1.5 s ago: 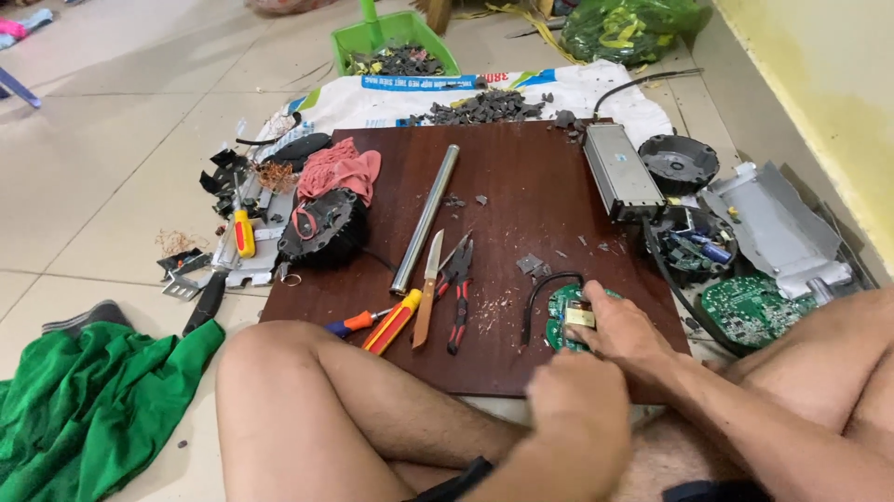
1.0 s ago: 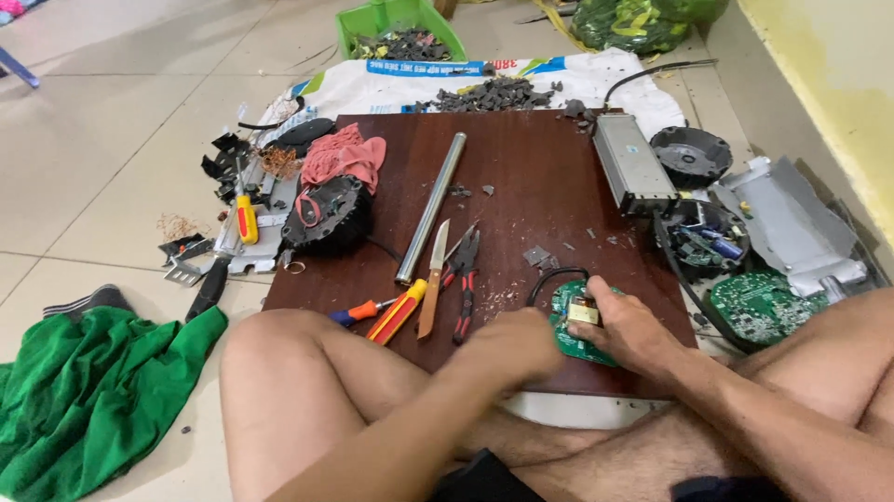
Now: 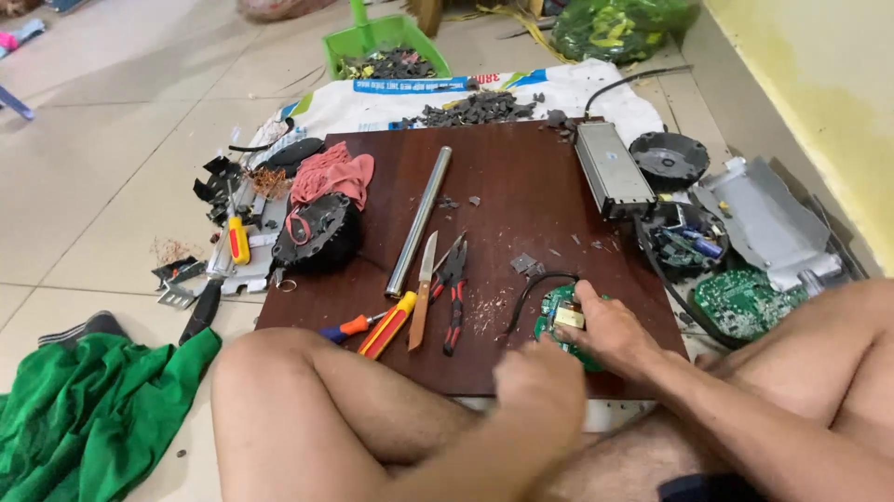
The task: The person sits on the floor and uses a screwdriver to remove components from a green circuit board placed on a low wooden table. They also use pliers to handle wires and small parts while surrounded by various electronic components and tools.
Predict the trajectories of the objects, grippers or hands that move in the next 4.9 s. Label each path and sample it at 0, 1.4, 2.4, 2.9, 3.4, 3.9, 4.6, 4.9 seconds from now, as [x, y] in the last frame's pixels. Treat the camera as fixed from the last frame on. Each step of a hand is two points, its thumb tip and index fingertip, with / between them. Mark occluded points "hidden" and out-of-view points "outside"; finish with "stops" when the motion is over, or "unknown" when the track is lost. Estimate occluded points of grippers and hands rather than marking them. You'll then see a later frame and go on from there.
long screwdriver with dark blue handle: hidden hidden hidden [536, 441] [568, 398] [510, 431] hidden hidden
left hand: [565, 397]/[545, 344] [538, 373]/[534, 378] [549, 386]/[538, 345] [546, 373]/[549, 346] [562, 358]/[563, 348] [519, 378]/[545, 382] [537, 385]/[536, 349] [531, 399]/[538, 362]

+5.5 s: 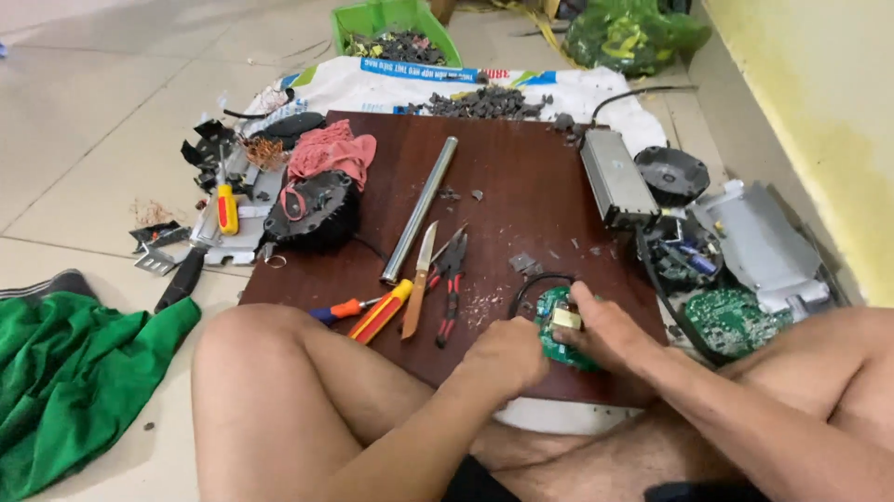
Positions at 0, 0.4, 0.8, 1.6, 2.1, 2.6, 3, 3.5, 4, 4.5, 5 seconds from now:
long screwdriver with dark blue handle: hidden hidden hidden hidden [488, 398] [518, 313] [511, 321] [496, 316] [470, 341] stops
red and black pliers: [451, 278] [451, 278] [451, 278] [451, 278] [451, 278] [451, 278] [451, 278] [451, 278] [451, 278] [450, 266] [469, 285]
left hand: [526, 353]/[526, 352] [516, 385]/[529, 337] [518, 411]/[525, 346] [542, 385]/[546, 349] [534, 341]/[547, 338] [501, 343]/[511, 327] [499, 339]/[506, 338] [469, 335]/[474, 334] [415, 304]/[405, 289] [455, 305]/[423, 281] [449, 315]/[434, 291]
right hand: [555, 339]/[570, 307] [557, 333]/[577, 311] [557, 335]/[577, 310] [563, 328]/[578, 310] [559, 330]/[575, 302] [564, 328]/[557, 296] [569, 322]/[553, 301] [554, 323]/[554, 306] [550, 310]/[556, 305] [557, 308]/[556, 303] [566, 301]/[565, 300]

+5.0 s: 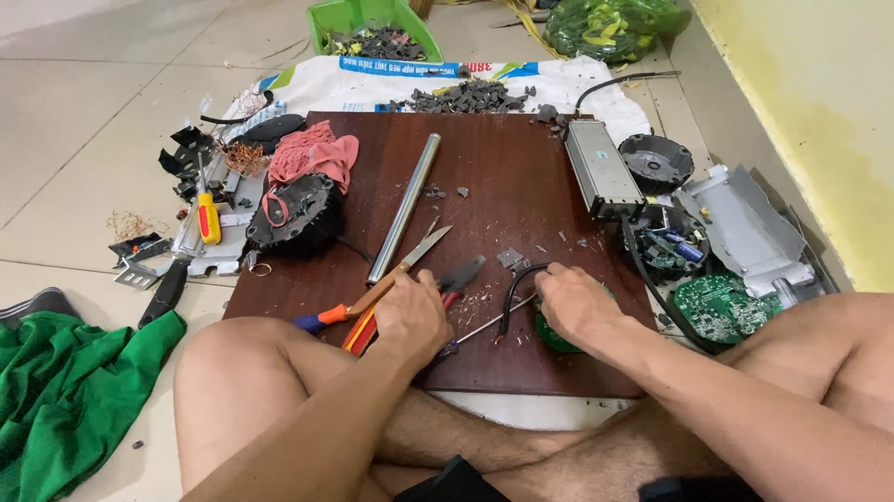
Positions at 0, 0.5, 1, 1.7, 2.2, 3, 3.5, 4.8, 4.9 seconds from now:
green circuit board with yellow transformer and black cable: [553, 328] [562, 313] [561, 314] [556, 315] [555, 316] [558, 314] [558, 314] [574, 317] [574, 317]
red and black pliers: [454, 284] [487, 289] [513, 305] [528, 301] [506, 295] [498, 299] [514, 304] [529, 304] [532, 305]
left hand: [437, 314]/[420, 291] [453, 321]/[443, 297] [485, 316]/[473, 322] [505, 343]/[495, 342] [492, 298]/[482, 265] [474, 297]/[467, 282] [495, 309]/[483, 292] [511, 327]/[494, 320] [516, 329]/[495, 322]
right hand: [553, 296]/[552, 295] [573, 331]/[568, 288] [561, 324]/[559, 293] [556, 325]/[558, 298] [558, 324]/[563, 297] [562, 320]/[562, 296] [558, 322]/[562, 301] [571, 291]/[564, 268] [573, 296]/[565, 281]

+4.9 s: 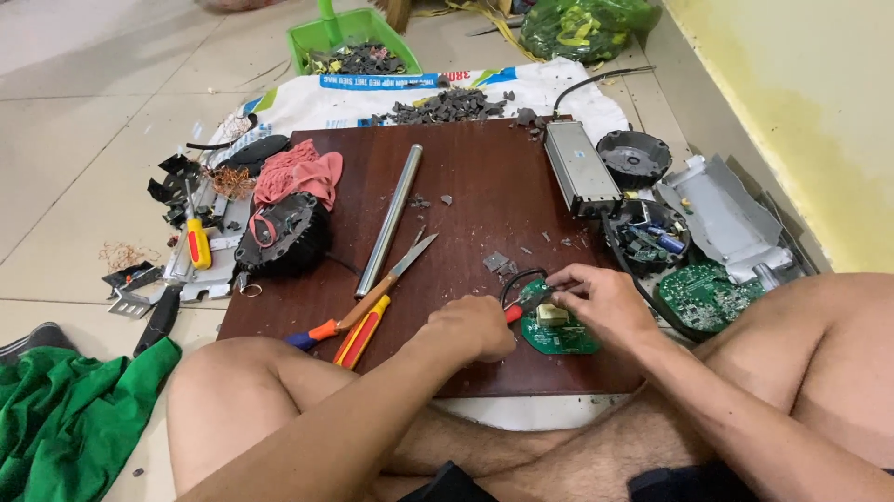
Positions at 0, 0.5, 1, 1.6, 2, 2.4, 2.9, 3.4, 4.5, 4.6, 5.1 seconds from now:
green circuit board with yellow transformer and black cable: [556, 319] [556, 319] [543, 311] [548, 298] [562, 320] [560, 325] [557, 307] [533, 302] [534, 324] [534, 321] [526, 323]
long screwdriver with dark blue handle: hidden [458, 335] [458, 335] [455, 335] [442, 315] [488, 301] [493, 290] stops
red and black pliers: [515, 310] [470, 285] [428, 296] [425, 306] stops
left hand: [501, 334]/[483, 328] [473, 304]/[450, 302] [465, 342]/[449, 320] [446, 356]/[447, 351] [439, 336]/[433, 332] [510, 342]/[488, 317] [561, 321]/[539, 312] [522, 326]/[514, 314] [493, 305]/[504, 306] [495, 305]/[508, 307] [493, 307]/[490, 311]
right hand: [556, 298]/[548, 283] [608, 237]/[610, 236] [545, 326]/[544, 298] [539, 322]/[566, 294] [547, 316]/[566, 288] [556, 279]/[570, 276] [586, 257]/[582, 264] [583, 260]/[580, 268] [565, 277]/[558, 280] [572, 272]/[563, 272] [545, 308]/[549, 279]

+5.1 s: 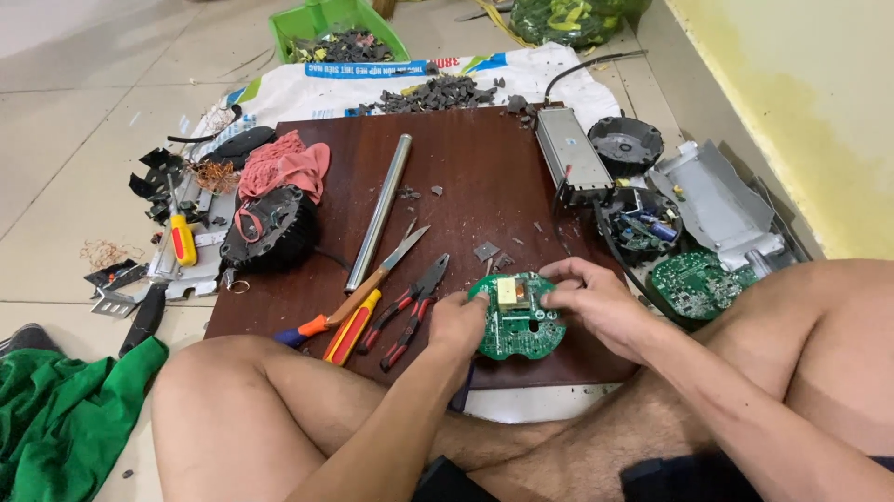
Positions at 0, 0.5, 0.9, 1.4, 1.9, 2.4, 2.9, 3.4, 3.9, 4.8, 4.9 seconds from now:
green circuit board with yellow transformer and black cable: [517, 315] [526, 318] [522, 306] [554, 291] [541, 290] [543, 299] [528, 301] [525, 334] [533, 309] [538, 296] [539, 295]
long screwdriver with dark blue handle: [462, 383] [462, 383] [462, 383] [462, 383] [462, 383] [464, 354] [465, 325] [466, 298] [500, 284] [520, 292] [522, 293]
left hand: [484, 299]/[481, 303] [493, 300]/[487, 302] [484, 303]/[470, 282] [544, 293]/[519, 278] [541, 303]/[510, 296] [537, 308]/[510, 290] [536, 299]/[488, 279] [465, 341]/[453, 324] [495, 319]/[494, 306] [527, 302]/[512, 315] [526, 296]/[514, 312]
right hand: [536, 299]/[540, 270] [553, 285]/[552, 279] [549, 287]/[549, 271] [547, 266]/[542, 208] [552, 267]/[545, 270] [556, 264]/[547, 274] [548, 277]/[546, 282] [515, 334]/[523, 301] [536, 315]/[541, 265] [528, 304]/[542, 279] [535, 305]/[545, 277]

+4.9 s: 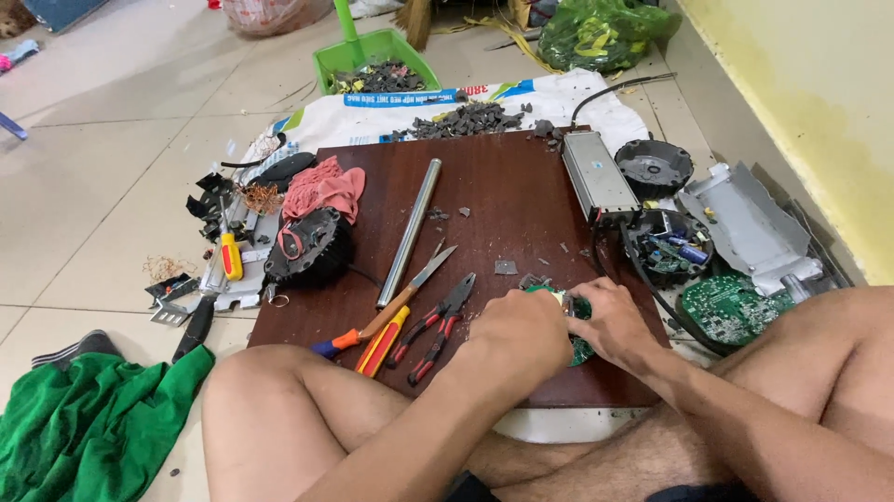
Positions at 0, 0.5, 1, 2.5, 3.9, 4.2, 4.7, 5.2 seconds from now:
green circuit board with yellow transformer and black cable: [566, 315] [547, 313] [552, 314] [553, 304] [549, 334] [553, 328] [554, 335] [544, 338]
long screwdriver with dark blue handle: [547, 313] [559, 318] [533, 353] [522, 308] hidden hidden hidden hidden
left hand: [550, 315]/[538, 331] [555, 392]/[561, 341] [537, 341]/[546, 328] [518, 318]/[519, 319] [507, 325]/[508, 327] [506, 330]/[491, 333] [519, 313]/[500, 313] [516, 296]/[506, 291]
right hand: [562, 325]/[571, 297] [559, 319]/[567, 296] [556, 314]/[571, 293] [587, 270]/[588, 270] [541, 334]/[560, 310] [550, 336]/[541, 306] [548, 340]/[559, 313] [545, 341]/[543, 314]

